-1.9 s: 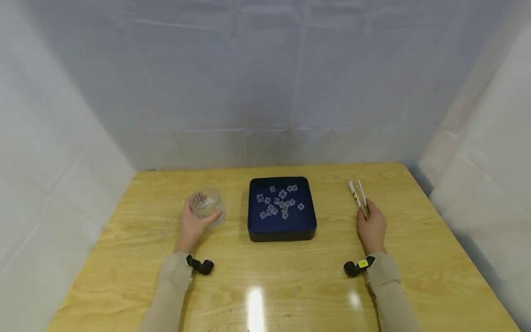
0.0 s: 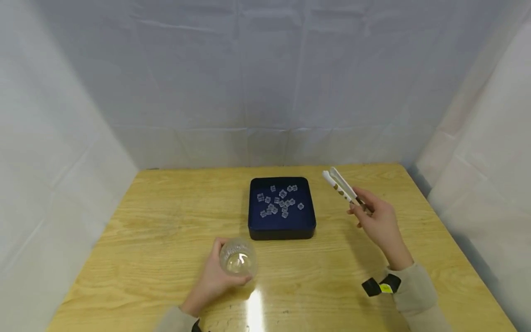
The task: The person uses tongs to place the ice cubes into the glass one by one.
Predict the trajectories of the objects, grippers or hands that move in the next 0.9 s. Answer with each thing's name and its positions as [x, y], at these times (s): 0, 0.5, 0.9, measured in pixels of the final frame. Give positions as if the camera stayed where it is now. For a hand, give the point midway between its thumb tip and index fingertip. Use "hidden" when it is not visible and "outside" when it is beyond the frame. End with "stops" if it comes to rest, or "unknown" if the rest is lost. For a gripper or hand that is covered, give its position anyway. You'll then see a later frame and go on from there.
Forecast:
ribbed clear glass: [238, 260] [269, 271] [281, 273]
white-tipped metal tongs: [348, 191] [335, 196] [318, 199]
left hand: [238, 257] [267, 269] [279, 271]
right hand: [342, 195] [330, 200] [319, 204]

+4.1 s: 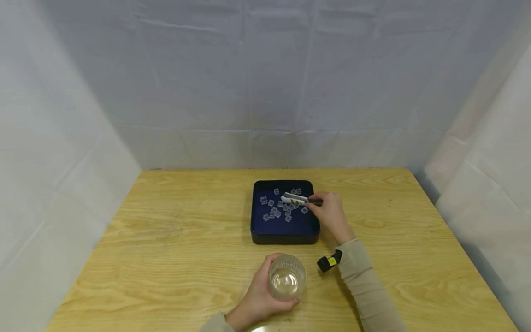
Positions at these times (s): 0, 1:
white-tipped metal tongs: [302, 200] [315, 194]
right hand: [299, 200] [313, 195]

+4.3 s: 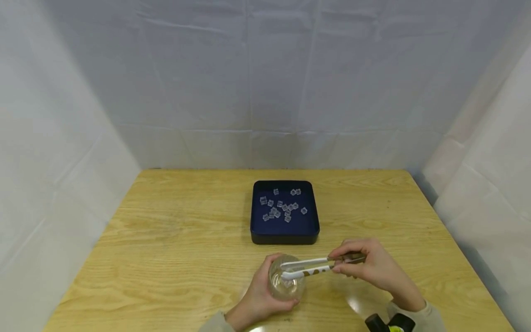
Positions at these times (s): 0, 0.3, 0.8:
white-tipped metal tongs: [321, 266] [321, 257] [320, 231]
right hand: [323, 259] [323, 251] [322, 229]

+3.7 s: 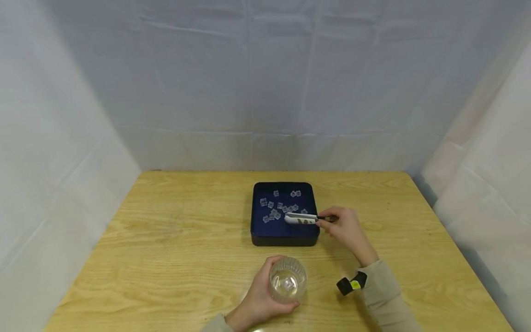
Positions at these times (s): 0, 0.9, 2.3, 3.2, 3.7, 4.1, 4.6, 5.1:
white-tipped metal tongs: [310, 219] [317, 221] [324, 273] [324, 269] [321, 241] [319, 226] [311, 216] [306, 213]
clear ice cube: [289, 217] [288, 219] [285, 273] hidden hidden hidden hidden hidden
right hand: [309, 218] [317, 221] [323, 269] [323, 264] [322, 240] [318, 226] [311, 216] [305, 213]

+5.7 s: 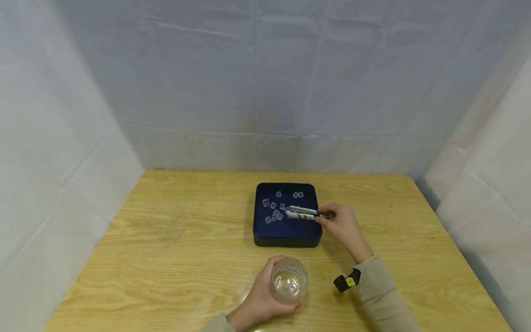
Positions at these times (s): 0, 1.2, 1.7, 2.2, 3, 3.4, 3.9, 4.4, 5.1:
white-tipped metal tongs: [309, 214] [308, 218] [310, 218] [314, 216] [326, 233] [332, 255] [330, 268] stops
clear ice cube: hidden [290, 216] [290, 214] [290, 213] [291, 230] [292, 253] [292, 268] [292, 269] hidden
right hand: [308, 214] [307, 217] [309, 216] [313, 216] [327, 232] [331, 251] [330, 264] stops

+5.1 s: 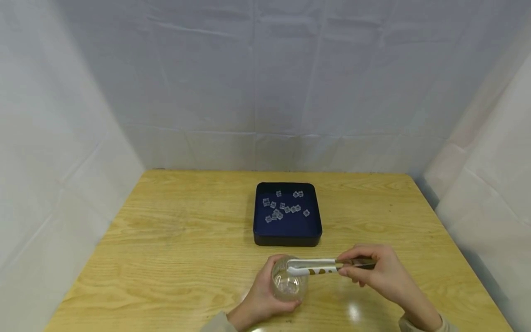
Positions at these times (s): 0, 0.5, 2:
white-tipped metal tongs: [329, 266] [329, 253] [312, 215]
right hand: [329, 261] [328, 250] [312, 214]

